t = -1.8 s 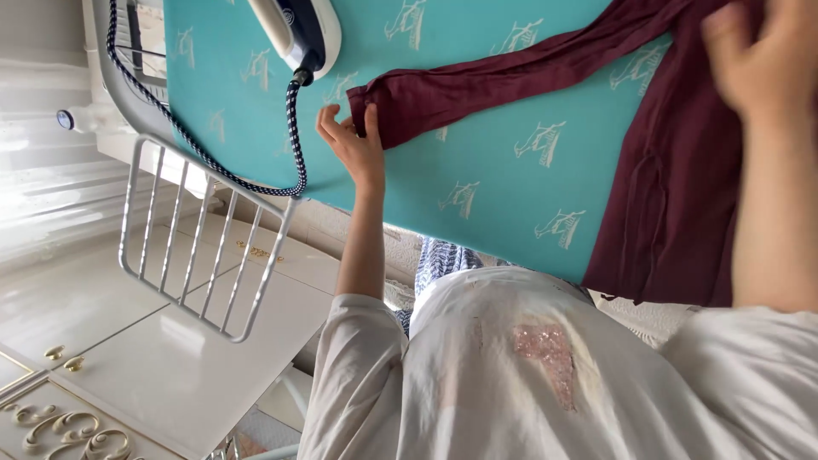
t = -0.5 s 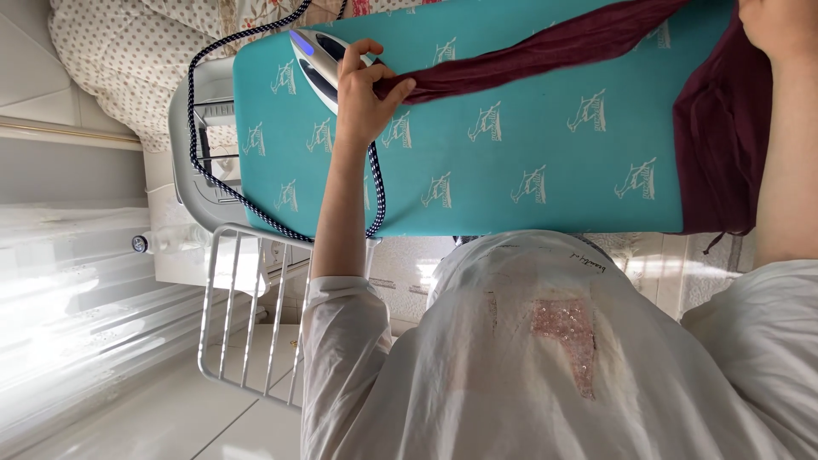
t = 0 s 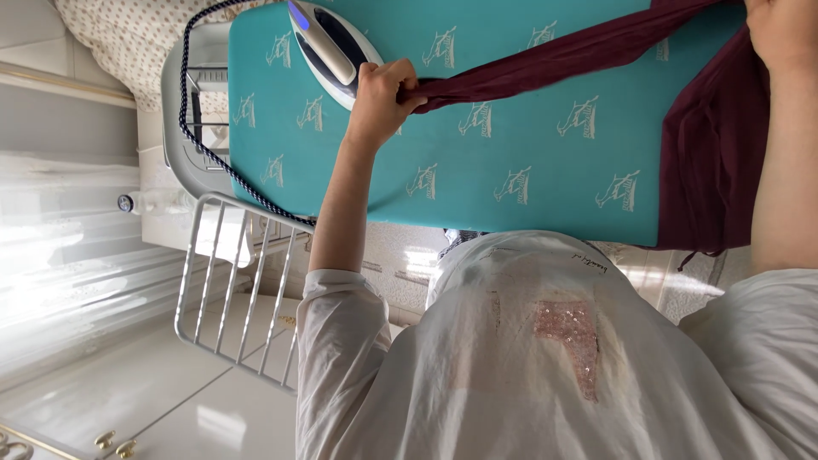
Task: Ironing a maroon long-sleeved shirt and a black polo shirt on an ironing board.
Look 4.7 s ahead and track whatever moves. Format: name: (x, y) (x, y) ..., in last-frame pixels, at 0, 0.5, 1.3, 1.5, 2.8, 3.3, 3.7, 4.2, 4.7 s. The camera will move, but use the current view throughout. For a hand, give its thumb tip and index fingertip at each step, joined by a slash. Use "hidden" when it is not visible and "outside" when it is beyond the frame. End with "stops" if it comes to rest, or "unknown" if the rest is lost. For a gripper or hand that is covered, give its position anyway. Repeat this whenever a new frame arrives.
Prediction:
maroon long-sleeved shirt: (713, 128) (715, 130) (719, 141) (709, 143) (684, 91) (612, 75) (587, 79) (587, 79) (498, 88)
white and navy steam iron: (330, 49) (330, 49) (330, 49) (330, 49) (330, 49) (330, 49) (325, 67) (319, 89) (488, 136)
left hand: (425, 100)/(409, 88) (447, 123)/(438, 124) (451, 138)/(446, 130) (439, 132)/(434, 127) (434, 129)/(427, 118) (450, 126)/(439, 95) (429, 168)/(425, 145) (237, 95)/(254, 104) (339, 121)/(306, 95)
right hand: outside/(756, 6) (763, 14)/(760, 23) (772, 36)/(773, 37) (763, 41)/(761, 48) unknown

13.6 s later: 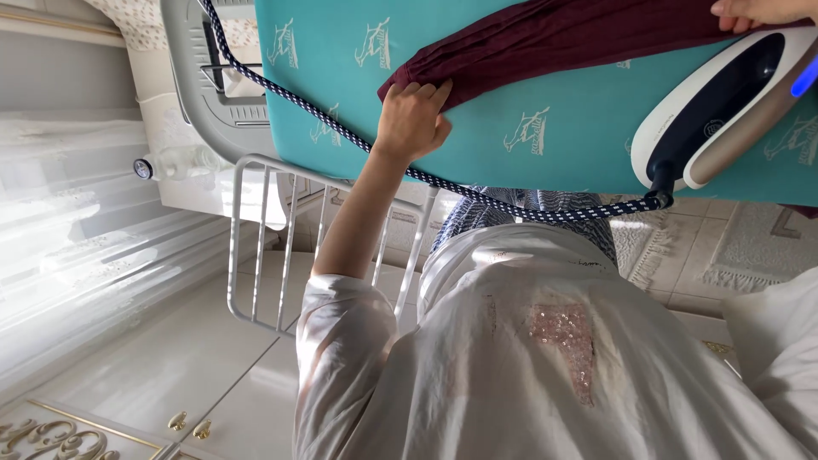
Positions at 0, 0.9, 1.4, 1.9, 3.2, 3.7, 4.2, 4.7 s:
maroon long-sleeved shirt: (562, 36) (594, 24) (611, 14) (594, 23) (596, 28) (600, 22) (595, 37) (586, 40)
white and navy steam iron: (726, 109) (726, 109) (726, 109) (726, 109) (726, 109) (726, 109) (671, 160) (657, 116)
left hand: (440, 115)/(444, 82) (536, 85)/(525, 47) (555, 44)/(553, 34) (548, 59)/(553, 49) (543, 76)/(560, 64) (536, 86)/(570, 67) (525, 93)/(562, 73) (512, 91)/(550, 73)
right hand: (736, 30)/(767, 27) (738, 119)/(749, 131) (749, 126)/(789, 133) (737, 13)/(741, 12) (696, 34)/(706, 33) (752, 86)/(789, 99) (673, 188)/(692, 172) (660, 136)/(679, 120)

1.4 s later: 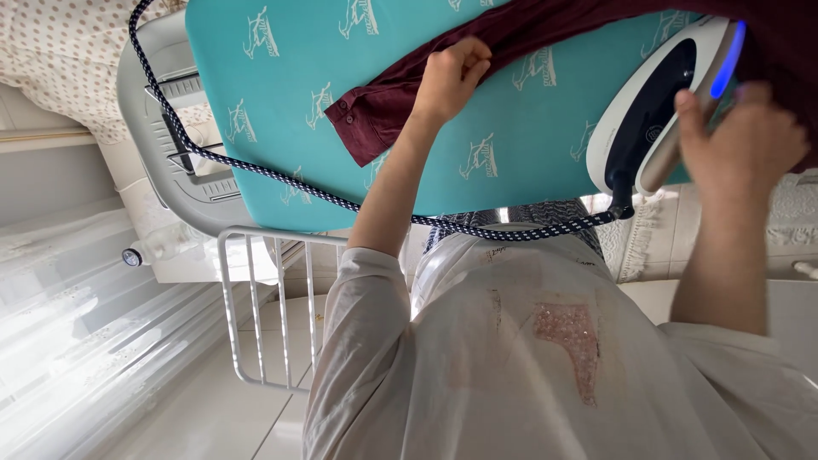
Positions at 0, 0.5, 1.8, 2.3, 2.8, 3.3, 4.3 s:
maroon long-sleeved shirt: (530, 26) (522, 31) (526, 34) (525, 31) (524, 46) (516, 50) (495, 47)
white and navy steam iron: (665, 109) (665, 109) (665, 109) (665, 109) (607, 162) (592, 117) (631, 125)
left hand: (485, 62)/(481, 53) (482, 76)/(485, 66) (482, 92)/(495, 79) (480, 101)/(508, 77) (472, 108)/(501, 84) (458, 109)/(490, 86) (610, 42)/(620, 2)
right hand: (687, 106)/(725, 106) outside (626, 18)/(637, 14) (683, 65)/(723, 69) (622, 182)/(638, 163) (604, 130)/(620, 110) (625, 141)/(644, 129)

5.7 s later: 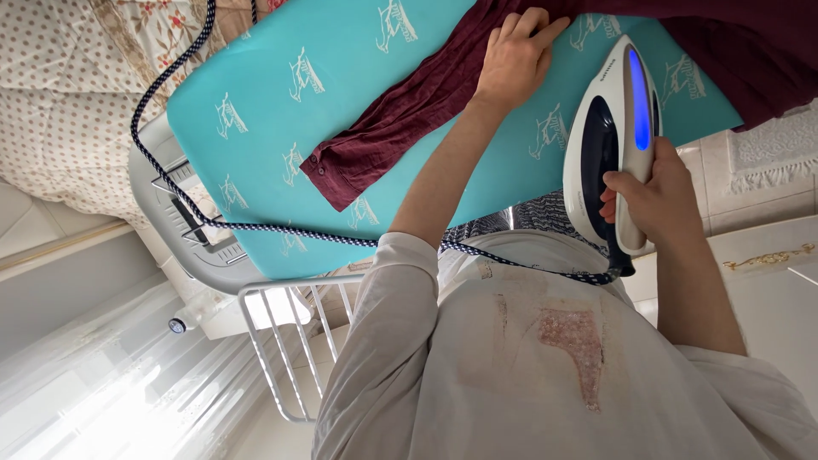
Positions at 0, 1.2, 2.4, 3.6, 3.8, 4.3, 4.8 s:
maroon long-sleeved shirt: (454, 70) (431, 93) (457, 68) (460, 62) (461, 63) (453, 84) (461, 101)
white and navy steam iron: (616, 147) (569, 89) (570, 83) (567, 82) (566, 80) (576, 85) (605, 98)
left hand: (544, 46)/(565, 18) (356, 163)/(358, 154) (437, 89)/(431, 86) (435, 93)/(442, 93) (433, 98)/(440, 96) (463, 135)/(462, 130) (448, 154)/(452, 145)
right hand: (611, 171)/(628, 150) (559, 81)/(567, 78) (562, 76)/(576, 66) (559, 72)/(570, 62) (560, 70)/(573, 58) (567, 85)/(590, 67) (604, 123)/(618, 92)

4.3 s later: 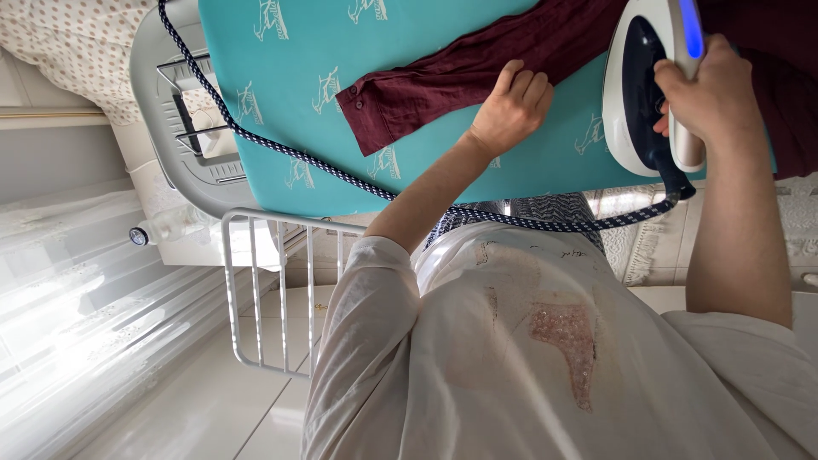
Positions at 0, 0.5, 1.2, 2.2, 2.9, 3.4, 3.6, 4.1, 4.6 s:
maroon long-sleeved shirt: (543, 36) (544, 57) (554, 77) (521, 113) (505, 129) (510, 120) (508, 122) (575, 106) (573, 95)
white and navy steam iron: (652, 79) (673, 105) (694, 110) (687, 106) (677, 105) (693, 107) (699, 108) stops
left hand: (533, 95)/(536, 89) (509, 113)/(518, 103) (497, 126)/(505, 113) (454, 147)/(444, 132) (419, 158)/(427, 152) (424, 160)/(430, 153) (430, 161)/(436, 149) (544, 116)/(545, 109) (543, 111)/(545, 109)
right hand: (664, 64)/(688, 54) (680, 118)/(701, 91) (744, 128)/(745, 94) (730, 114)/(720, 86) (716, 115)/(705, 86) (725, 114)/(707, 86) (726, 111)/(722, 92) (746, 124)/(744, 96) (748, 123)/(748, 92)

